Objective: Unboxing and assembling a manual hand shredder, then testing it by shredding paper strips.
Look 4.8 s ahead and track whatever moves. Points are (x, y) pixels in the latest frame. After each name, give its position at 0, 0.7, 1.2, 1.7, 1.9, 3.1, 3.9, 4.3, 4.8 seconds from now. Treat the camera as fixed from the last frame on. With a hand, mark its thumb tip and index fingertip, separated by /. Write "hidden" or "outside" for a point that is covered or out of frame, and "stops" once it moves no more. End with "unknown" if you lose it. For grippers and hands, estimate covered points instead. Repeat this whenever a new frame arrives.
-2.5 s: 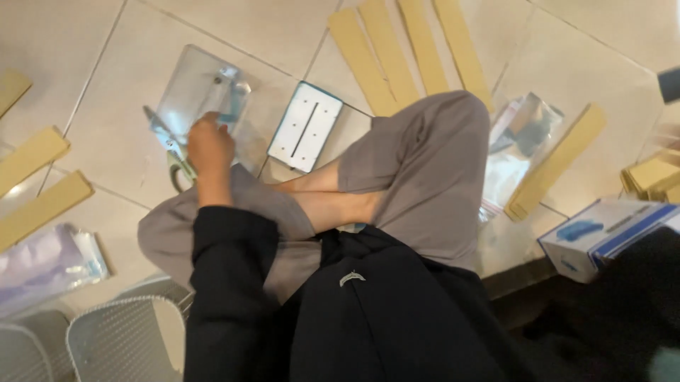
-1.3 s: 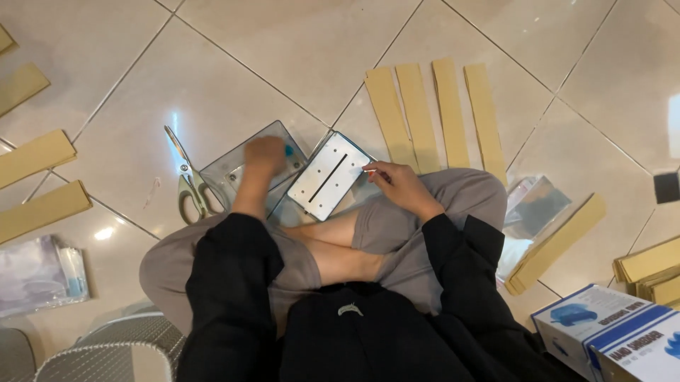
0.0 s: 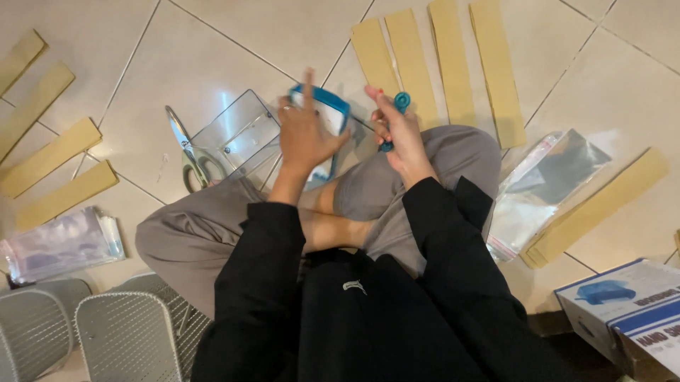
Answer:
blue shredder head: (319, 129) (282, 154) (258, 149) (239, 138) (246, 130) (247, 131) (267, 134) (289, 137) (289, 137)
blue crank handle: (395, 119) (353, 148) (305, 139) (345, 110) (328, 122) (322, 130) (341, 122) (340, 138) (342, 132)
clear plastic shredder bin: (238, 138) (238, 138) (238, 138) (238, 138) (270, 130) (268, 142) (281, 165) (295, 173) (293, 174)
left hand: (349, 132)/(301, 72) (301, 215)/(217, 173) (259, 209)/(206, 127) (246, 173)/(206, 108) (253, 167)/(220, 103) (261, 164)/(223, 104) (270, 172)/(249, 106) (283, 176)/(271, 109) (283, 175)/(270, 109)
right hand: (382, 93)/(369, 88) (331, 125)/(326, 140) (264, 142)/(265, 133) (321, 87)/(314, 96) (302, 107)/(304, 113) (294, 117)/(296, 120) (336, 105)/(330, 108) (335, 121)/(330, 127) (334, 122)/(341, 111)

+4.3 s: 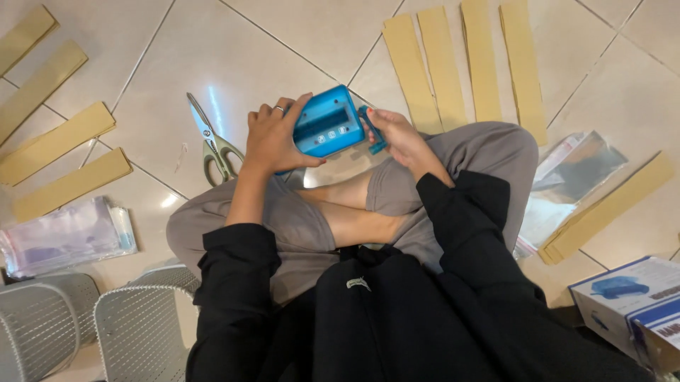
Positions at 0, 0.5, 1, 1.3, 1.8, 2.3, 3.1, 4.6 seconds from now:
blue crank handle: (371, 129) (374, 123) (373, 118) (370, 121) (371, 130) (359, 98) (367, 111) (368, 129)
left hand: (318, 165)/(309, 96) (319, 164)/(309, 96) (319, 164)/(309, 97) (319, 165)/(310, 97) (312, 143)/(268, 96) (304, 176)/(268, 113) (301, 176)/(271, 116) (302, 171)/(270, 109)
right hand: (368, 112)/(362, 118) (370, 112)/(375, 102) (367, 123)/(370, 110) (370, 128)/(370, 112) (379, 154)/(374, 129) (359, 84)/(354, 82) (368, 100)/(373, 104) (361, 125)/(362, 111)

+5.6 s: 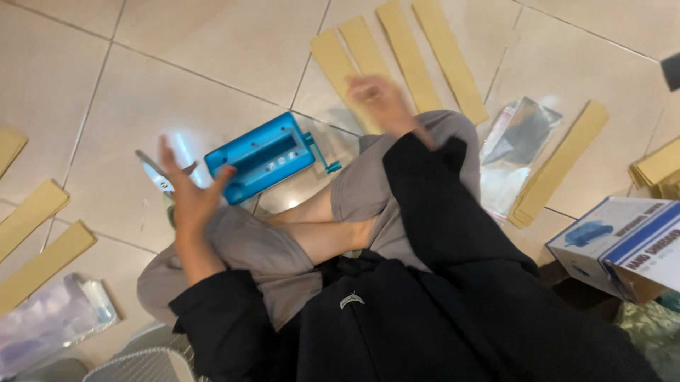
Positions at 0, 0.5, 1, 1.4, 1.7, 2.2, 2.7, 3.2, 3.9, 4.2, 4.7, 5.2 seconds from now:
stack of tan paper strips: (449, 58) (449, 50) (449, 53) (458, 49) (479, 8) (292, 171) (303, 192) (297, 203) (296, 203) (296, 199) (298, 205) (317, 226)
single tan paper strip: hidden hidden hidden hidden hidden hidden hidden (314, 190) (322, 184) (323, 188) (321, 184) (413, 121)
left hand: (232, 166)/(164, 141) (210, 157)/(169, 142) (211, 151)/(179, 139) (210, 151)/(178, 141) (187, 159)/(157, 149) (295, 206)/(301, 183) (291, 211)/(289, 192) (301, 212)/(287, 193) (299, 211)/(288, 192) (303, 213)/(282, 194) (295, 206)/(305, 198) (324, 261)/(333, 224)
right hand: (351, 93)/(351, 83) (438, 73)/(473, 61) (443, 81)/(474, 67) (441, 79)/(461, 74) (464, 21)/(481, 19) (314, 189)/(320, 183) (317, 205)/(321, 179) (324, 207)/(327, 186) (326, 199)/(326, 199) (323, 202)/(328, 192) (322, 204)/(330, 195) (418, 141)/(426, 139)

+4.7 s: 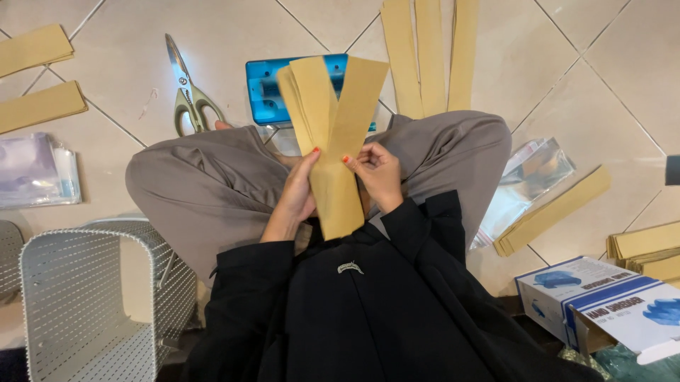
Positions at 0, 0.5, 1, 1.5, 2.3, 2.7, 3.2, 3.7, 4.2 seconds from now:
blue shredder head: (287, 91) (287, 91) (287, 91) (287, 91) (287, 91) (296, 82) (305, 89) stops
blue crank handle: (372, 126) (372, 126) (372, 126) (374, 124) (376, 120) (357, 99) (359, 70) (367, 100) (362, 110)
clear plastic shredder bin: (282, 138) (282, 138) (282, 138) (282, 138) (282, 138) (282, 138) (292, 133) (300, 131) (299, 136)
stack of tan paper strips: (321, 149) (350, 165) (355, 180) (326, 174) stops
single tan paper strip: (350, 138) (467, 107) (481, 59) (356, 60) (325, 103) (316, 123) (323, 140) (312, 121) (271, 110)
left hand: (318, 148)/(327, 147) (342, 202)/(362, 172) (357, 197)/(355, 177) (337, 116)/(325, 94) (295, 60)/(305, 64) (296, 73)/(304, 70) (307, 125)/(301, 55) (302, 86)/(301, 85) (299, 99)/(291, 69)
right hand: (344, 157)/(353, 152) (465, 128)/(473, 128) (454, 94)/(469, 91) (364, 80)/(379, 68) (371, 131)/(372, 115) (367, 120)/(367, 103) (367, 70)/(367, 58) (367, 110)/(365, 111) (360, 131)/(364, 117)

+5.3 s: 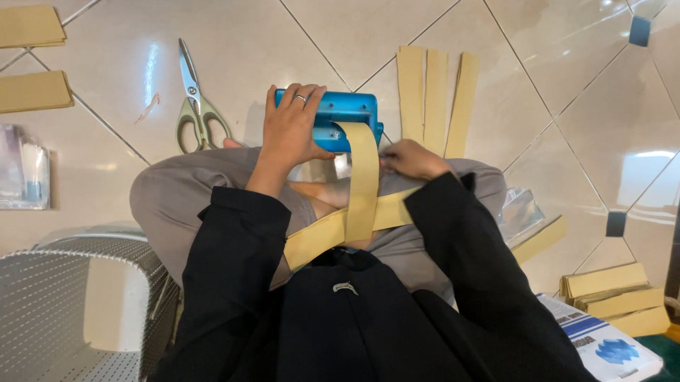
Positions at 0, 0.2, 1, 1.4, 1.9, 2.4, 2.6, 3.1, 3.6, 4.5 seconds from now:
blue shredder head: (325, 121) (326, 121) (329, 123) (331, 124) (333, 125) (335, 126) (335, 125) stops
blue crank handle: (382, 139) (389, 136) (387, 132) (386, 130) (396, 119) (387, 151) (401, 135) (387, 134) (395, 118) (392, 116)
clear plastic shredder bin: (327, 167) (330, 166) (334, 169) (332, 170) (330, 170) (340, 168) (341, 168) (341, 168) (343, 168) (346, 165)
right hand: (383, 160)/(389, 163) (407, 133)/(405, 154) (397, 136)/(405, 164) (378, 108)/(373, 132) (402, 85)/(408, 116) (390, 168)/(401, 170) (406, 117)/(413, 146) (385, 142)/(391, 144) (411, 90)/(404, 113) (404, 79)/(404, 106)

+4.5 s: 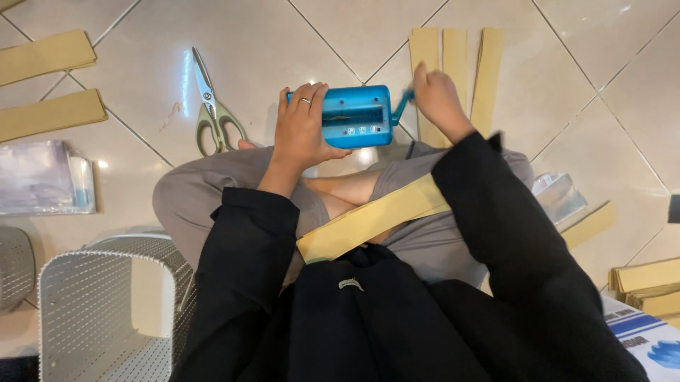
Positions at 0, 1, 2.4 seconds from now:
blue crank handle: (403, 105) (386, 96) (419, 87)
clear plastic shredder bin: (346, 160) (369, 163) (369, 163)
left hand: (349, 151)/(327, 88) (365, 168)/(336, 111) (350, 205)/(337, 182)
right hand: (410, 65)/(414, 94) (404, 67)/(401, 96) (396, 209)/(391, 183)

